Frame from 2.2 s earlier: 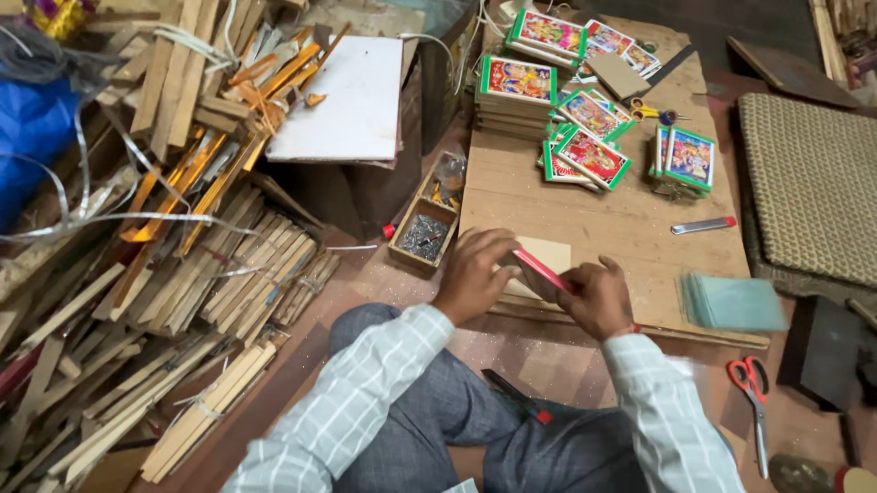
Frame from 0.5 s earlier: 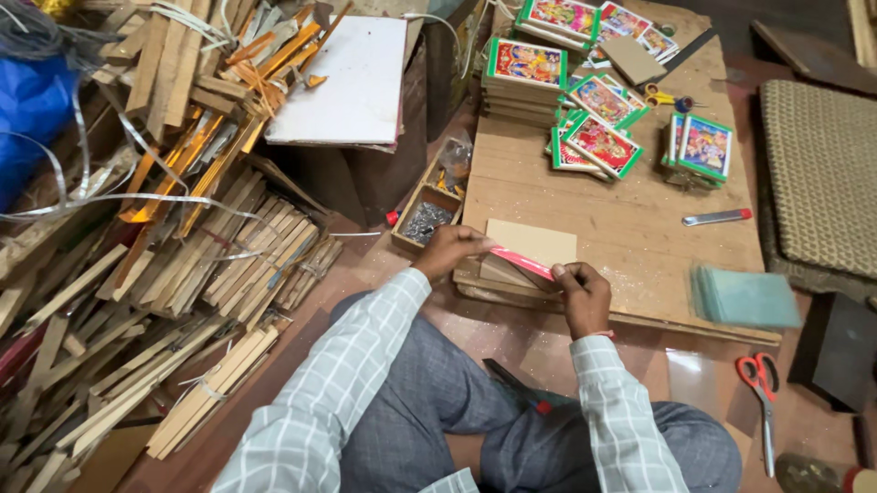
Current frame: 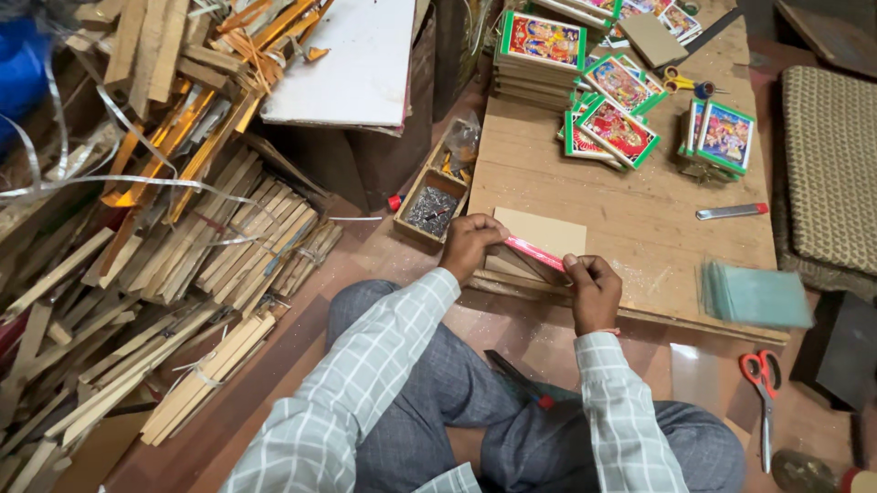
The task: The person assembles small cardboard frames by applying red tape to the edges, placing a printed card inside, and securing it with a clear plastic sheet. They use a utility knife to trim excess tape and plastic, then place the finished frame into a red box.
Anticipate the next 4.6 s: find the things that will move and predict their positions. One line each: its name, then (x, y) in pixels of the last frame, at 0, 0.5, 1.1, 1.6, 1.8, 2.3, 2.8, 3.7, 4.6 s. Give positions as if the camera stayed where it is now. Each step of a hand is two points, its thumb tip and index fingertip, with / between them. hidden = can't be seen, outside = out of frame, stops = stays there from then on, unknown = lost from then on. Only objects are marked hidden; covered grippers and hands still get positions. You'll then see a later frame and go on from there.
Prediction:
red-edged picture frame: (534, 259) (531, 258) (513, 252) (524, 248) (529, 248) (553, 259) (543, 274) stops
small roll of red tape: hidden hidden (588, 277) (576, 294) (571, 300) (560, 314) (538, 327) hidden hidden
left hand: (506, 231)/(505, 234) (509, 230)/(504, 239) (503, 222)/(503, 214) (498, 232)/(503, 225) (498, 232)/(505, 221) (512, 265)/(505, 248) (508, 301)/(499, 293) (494, 311)/(486, 311) (508, 305)/(503, 304)
right hand: (571, 259)/(570, 269) (558, 269)/(567, 246) (527, 250)/(521, 234) (567, 264)/(551, 244) (574, 262)/(563, 252) (576, 285)/(569, 285) (572, 295)/(563, 300) (551, 302)/(549, 305) (556, 323)/(561, 318)

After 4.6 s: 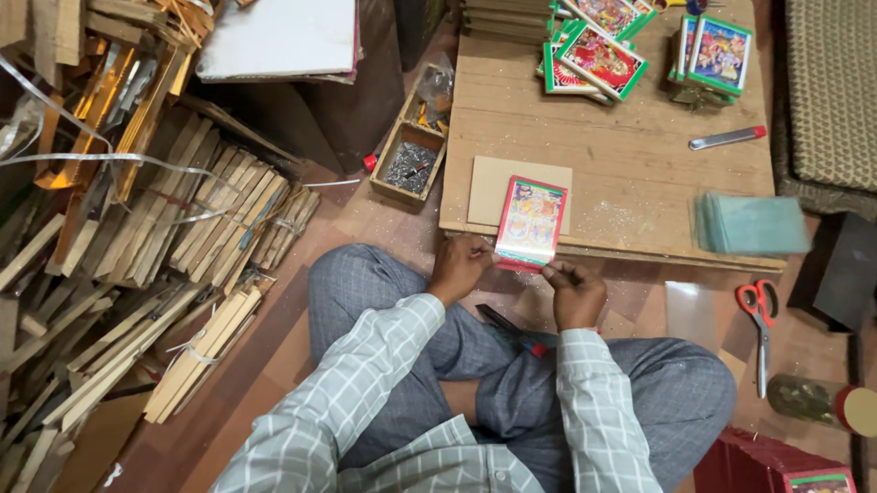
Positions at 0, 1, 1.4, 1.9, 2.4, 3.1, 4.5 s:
blue utility knife with red end: (510, 330) (510, 330) (510, 330) (510, 330) (503, 321) (513, 296) hidden
left hand: (496, 256)/(491, 255) (495, 253)/(489, 256) (501, 257)/(500, 260) (504, 257)/(505, 259) (507, 256)/(508, 256) (512, 260)/(514, 258) (490, 213)/(488, 177)
right hand: (547, 270)/(552, 265) (552, 269)/(557, 255) (516, 261)/(558, 251) (571, 259)/(573, 250) (515, 331)/(521, 322) (527, 315)/(536, 287) (521, 267)/(528, 260)

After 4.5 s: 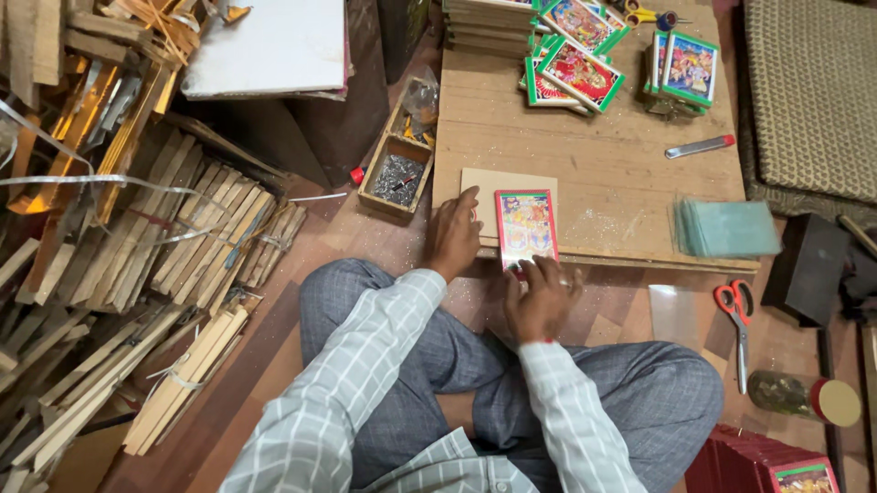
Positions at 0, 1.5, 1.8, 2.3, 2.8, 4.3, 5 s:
red-edged picture frame: (526, 229) (527, 205) (526, 204) (533, 212) (521, 208) (536, 212) (537, 208)
blue utility knife with red end: hidden hidden (512, 348) (512, 348) (512, 348) (512, 348) (499, 336)
left hand: (477, 224)/(474, 188) (521, 205)/(516, 191) (523, 207)/(518, 190) (549, 198)/(535, 194) (518, 193)/(511, 193) (519, 194)/(520, 198) (519, 190)/(518, 195)
right hand: (510, 276)/(517, 269) (550, 207)/(555, 194) (553, 207)/(560, 192) (561, 202)/(555, 199) (559, 201)/(555, 198) (563, 217)/(551, 205) (506, 340)/(511, 335)

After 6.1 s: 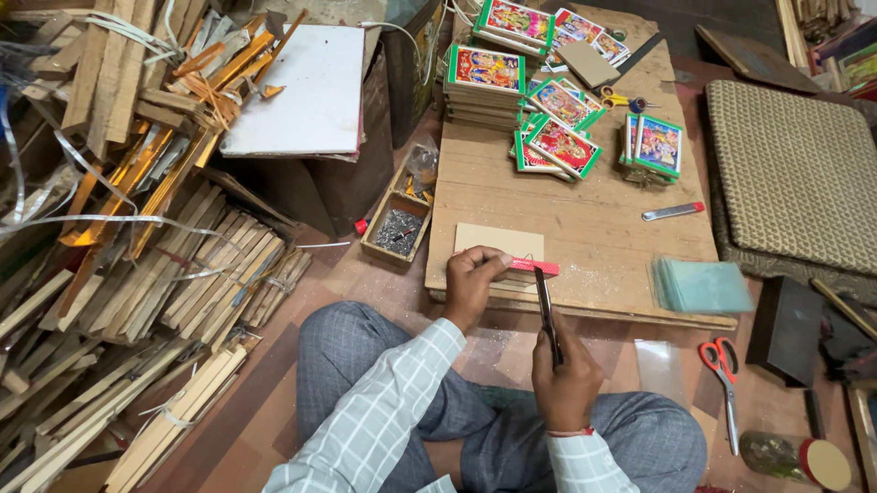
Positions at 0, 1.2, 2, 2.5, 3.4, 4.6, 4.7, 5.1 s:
blue utility knife with red end: (547, 315) (531, 311) (527, 310) (526, 360) (477, 351) stops
left hand: (506, 258)/(507, 263) (509, 257)/(510, 262) (509, 258)/(510, 264) (508, 256)/(510, 259) (517, 256)/(515, 260) (512, 256)/(513, 244) stops
right hand: (544, 335)/(555, 310) (532, 328)/(542, 303) (526, 325)/(537, 299) (522, 363)/(531, 356) (548, 264)/(547, 264) (534, 264)/(541, 255) stops

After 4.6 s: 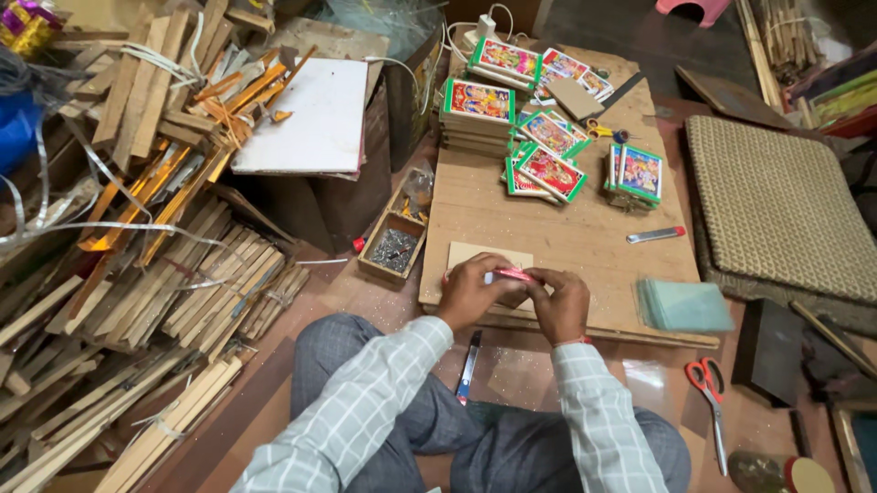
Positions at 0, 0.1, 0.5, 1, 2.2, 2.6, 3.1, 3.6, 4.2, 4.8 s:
left hand: (502, 274)/(503, 264) (501, 279)/(503, 267) (504, 278)/(500, 268) (508, 275)/(500, 265) (513, 286)/(527, 267) (510, 279)/(515, 254) (510, 285)/(508, 255) (503, 286)/(515, 262) (504, 281)/(518, 266) (512, 273)/(511, 263)
right hand: (523, 283)/(530, 274) (524, 283)/(530, 273) (523, 282)/(529, 271) (499, 305)/(510, 306) (484, 346)/(488, 341) (527, 289)/(533, 271) (522, 286)/(521, 278) (522, 286)/(524, 277) (532, 271)/(532, 265) (549, 263)/(534, 259)

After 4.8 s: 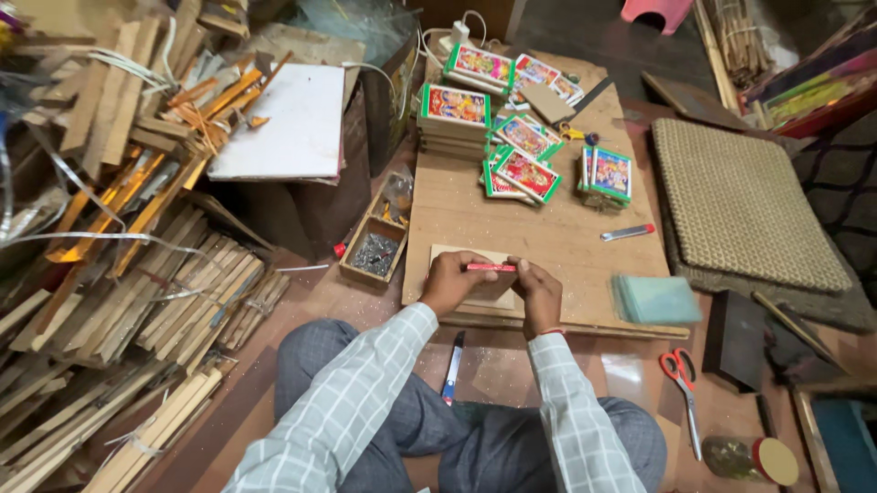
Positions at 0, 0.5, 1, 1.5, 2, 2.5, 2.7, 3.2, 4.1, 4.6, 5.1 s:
red-edged picture frame: (491, 279) (501, 343) (515, 353) (495, 371) (488, 392) (514, 404) (505, 423) (501, 423) outside outside outside
left hand: (492, 273)/(490, 264) (499, 273)/(512, 291) (496, 344)/(512, 353) (471, 321)/(516, 332) (491, 349)/(524, 347) (515, 342)/(553, 390) (523, 364)/(555, 414) (506, 382)/(528, 404) (451, 355)/(466, 381) (452, 365)/(465, 387) (450, 370)/(463, 389)
right hand: (527, 262)/(513, 259) (549, 299)/(543, 287) (562, 316)/(554, 308) (528, 331)/(532, 320) (525, 338)/(554, 321) (576, 392)/(580, 374) (567, 380)/(554, 389) (539, 439)/(539, 399) outside outside outside

